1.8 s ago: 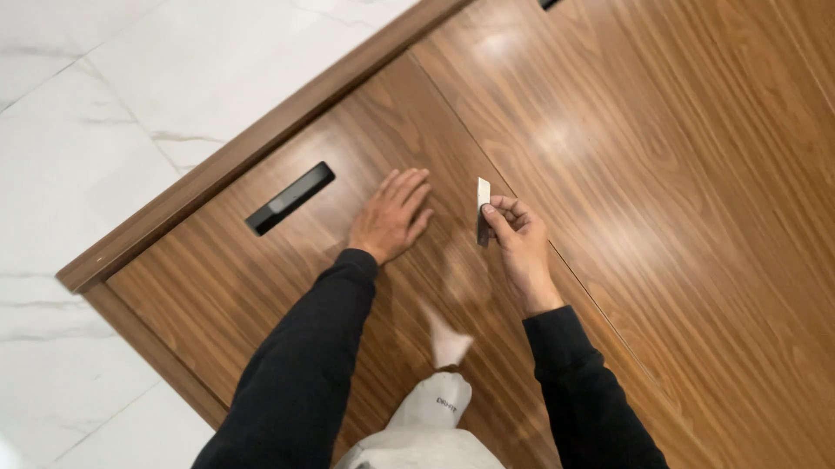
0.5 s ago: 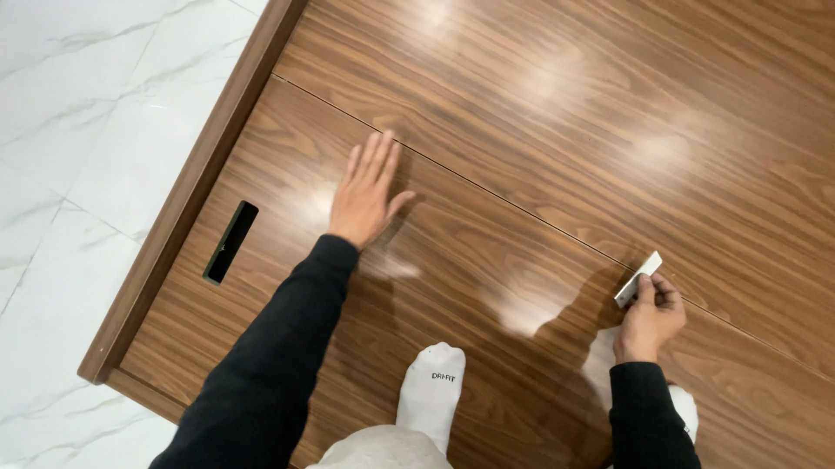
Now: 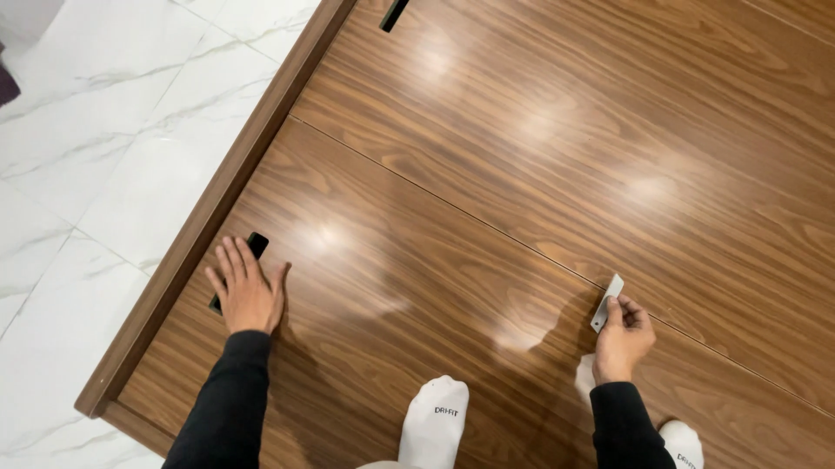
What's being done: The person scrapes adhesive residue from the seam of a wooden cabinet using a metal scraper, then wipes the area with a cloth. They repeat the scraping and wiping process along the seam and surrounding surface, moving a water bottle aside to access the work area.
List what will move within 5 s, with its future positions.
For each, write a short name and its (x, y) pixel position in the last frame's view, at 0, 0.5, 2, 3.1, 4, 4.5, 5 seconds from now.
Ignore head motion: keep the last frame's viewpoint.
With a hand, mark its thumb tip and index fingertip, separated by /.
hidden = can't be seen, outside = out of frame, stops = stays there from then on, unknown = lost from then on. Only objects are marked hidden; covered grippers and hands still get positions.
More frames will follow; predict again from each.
thin metal scraper blade: (607, 304) (510, 292) hidden hidden (555, 407) stops
left hand: (288, 260)/(242, 238) (404, 297)/(390, 256) (808, 341)/(815, 322) unknown
right hand: (612, 295)/(620, 295) (519, 289)/(524, 283) outside outside outside outside outside

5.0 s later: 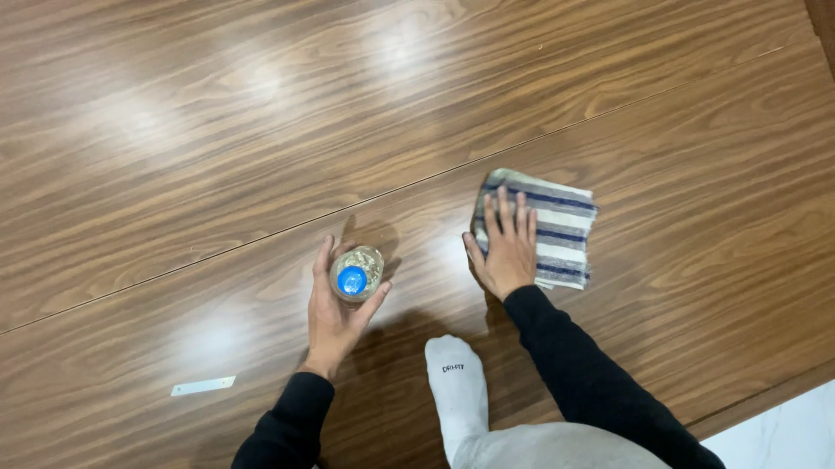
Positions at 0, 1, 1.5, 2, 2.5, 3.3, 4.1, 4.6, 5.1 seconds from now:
blue and white striped cloth: (535, 229) (474, 193) (510, 184) (700, 113) (537, 179) (448, 219) (341, 284) (361, 257) (485, 161)
clear plastic bottle with blue cap: (356, 274) (356, 275) (356, 278) (353, 281) (361, 295) (353, 283) (274, 349) (309, 303) (229, 395)
left hand: (389, 286)/(332, 237) (390, 275)/(353, 227) (391, 285)/(349, 225) (395, 285)/(352, 220) (392, 296)/(358, 250) (374, 296)/(337, 263) (308, 368)/(264, 336) (335, 333)/(299, 302) (266, 386)/(214, 371)
right hand: (459, 243)/(481, 203) (424, 214)/(426, 185) (453, 190)/(462, 160) (645, 99)/(660, 73) (479, 189)/(487, 153) (415, 214)/(406, 201) (343, 245)/(335, 270) (372, 223)/(346, 230) (460, 211)/(458, 187)

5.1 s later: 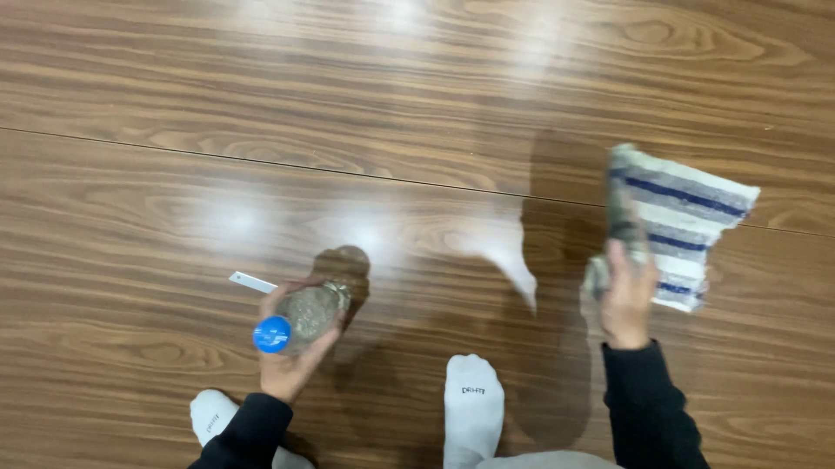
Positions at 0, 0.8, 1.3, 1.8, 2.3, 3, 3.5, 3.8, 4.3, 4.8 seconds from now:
blue and white striped cloth: (668, 225) (703, 254) (594, 226) (431, 209) (818, 277) (473, 199) (396, 157) (230, 129) (469, 175) (233, 126)
clear plastic bottle with blue cap: (307, 317) (31, 348) (23, 356) stops
left hand: (340, 325)/(303, 287) (38, 321)/outside (107, 336)/(72, 377) (296, 299)/(275, 289) (311, 281)/(302, 259) (206, 266)/(186, 261) (141, 208)/(128, 204) stops
right hand: (604, 257)/(619, 235) (632, 227)/(664, 203) (528, 231)/(533, 205) (375, 248)/(374, 209) (750, 242)/(781, 219) (420, 241)/(412, 204) (375, 233)/(354, 201) (221, 206)/(194, 175) (442, 237)/(418, 198) (228, 204)/(199, 176)

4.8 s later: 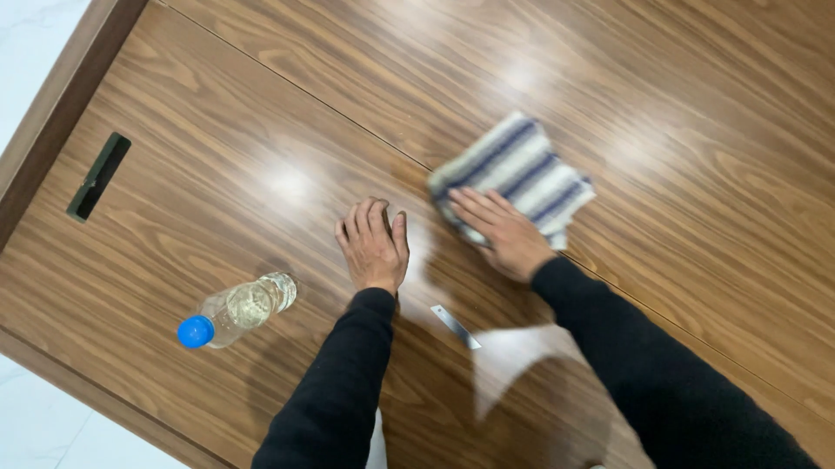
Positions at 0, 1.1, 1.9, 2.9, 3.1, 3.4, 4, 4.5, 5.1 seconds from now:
blue and white striped cloth: (513, 184) (574, 242) (517, 221) (653, 283) (696, 324) (395, 110) (486, 160) (362, 84) outside
left hand: (403, 218)/(385, 205) (397, 217)/(381, 210) (398, 225)/(374, 208) (399, 221)/(378, 206) (391, 213)/(374, 207) (377, 210)/(359, 202) (363, 200)/(349, 198) (355, 198)/(343, 194) (355, 195)/(347, 194)
right hand: (463, 243)/(452, 207) (525, 278)/(512, 240) (457, 251)/(462, 208) (587, 323)/(583, 283) (624, 352)/(618, 308) (365, 177)/(342, 136) (474, 227)/(434, 193) (349, 149)/(316, 118) (190, 49)/(160, 18)

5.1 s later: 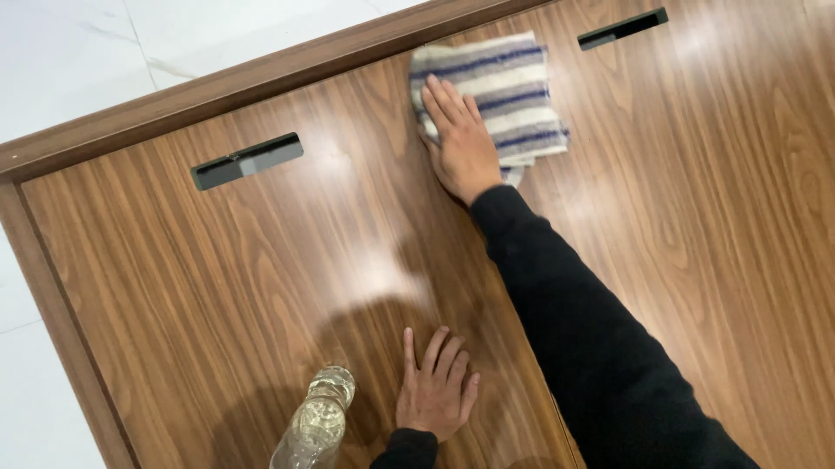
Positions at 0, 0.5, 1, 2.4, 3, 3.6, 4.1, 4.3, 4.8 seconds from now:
blue and white striped cloth: (488, 104) (564, 287) (523, 79) (470, 59) (428, 85) (461, 75) (485, 65) (571, 44) (508, 141)
left hand: (479, 374)/(466, 356) (430, 252)/(407, 238) (429, 242)/(405, 226) (426, 243)/(402, 233) (428, 247)/(405, 232) (430, 244)/(409, 233) (430, 243)/(408, 233) (430, 240)/(407, 229) (429, 248)/(405, 231)
right hand: (427, 135)/(425, 95) (495, 310)/(496, 266) (459, 106)/(455, 59) (420, 95)/(400, 63) (373, 130)/(361, 93) (407, 109)/(399, 77) (433, 95)/(420, 67) (499, 54)/(497, 35) (456, 186)/(449, 148)

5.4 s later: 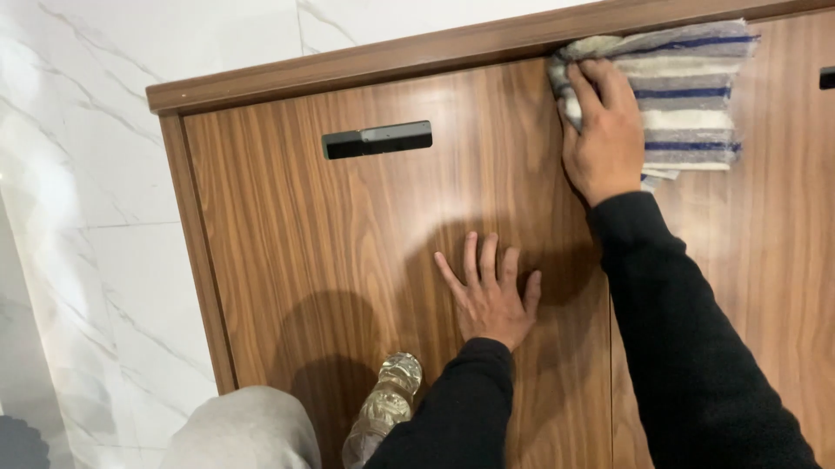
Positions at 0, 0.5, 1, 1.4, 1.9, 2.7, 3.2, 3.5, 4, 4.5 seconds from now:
blue and white striped cloth: (652, 100) (656, 405) (656, 203) outside (655, 412) outside outside outside outside outside
left hand: (533, 269)/(513, 250) (533, 270)/(509, 250) (536, 272)/(512, 251) (541, 272)/(515, 249) (533, 272)/(510, 250) (534, 283)/(507, 261) (548, 403)/(539, 349) (521, 437)/(544, 372) (526, 451)/(549, 384) outside/(562, 404)
right hand: (573, 111)/(571, 78) (593, 416)/(592, 371) (577, 224)/(578, 189) outside (579, 450)/(577, 391) outside/(591, 452) outside outside outside outside

